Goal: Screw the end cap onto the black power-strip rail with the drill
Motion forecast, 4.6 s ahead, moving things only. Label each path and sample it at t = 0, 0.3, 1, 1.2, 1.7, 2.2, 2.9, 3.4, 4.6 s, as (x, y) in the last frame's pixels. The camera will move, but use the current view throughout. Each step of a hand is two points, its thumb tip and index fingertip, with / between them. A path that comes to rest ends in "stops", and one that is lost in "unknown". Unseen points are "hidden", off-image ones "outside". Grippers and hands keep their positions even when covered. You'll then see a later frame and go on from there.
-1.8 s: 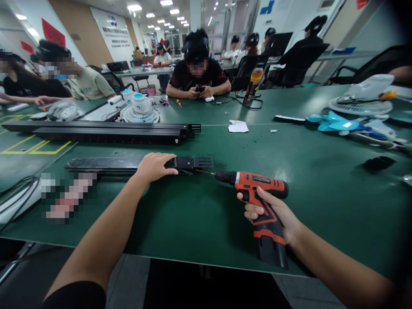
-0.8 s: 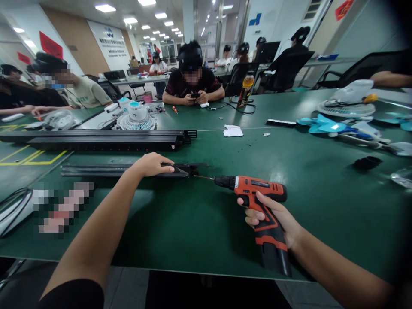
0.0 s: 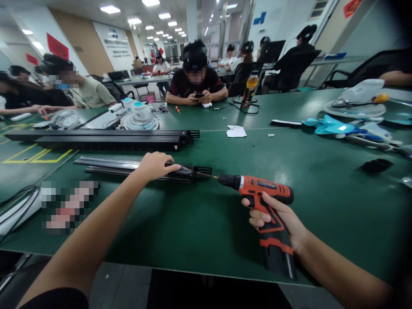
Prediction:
left hand: (180, 166)/(173, 166) (173, 166)/(173, 168) (177, 166)/(175, 167) (182, 175)/(174, 166) (182, 174)/(173, 167) (182, 174)/(173, 167) (183, 174)/(173, 167) (178, 173)/(175, 165) (173, 173)/(165, 166)

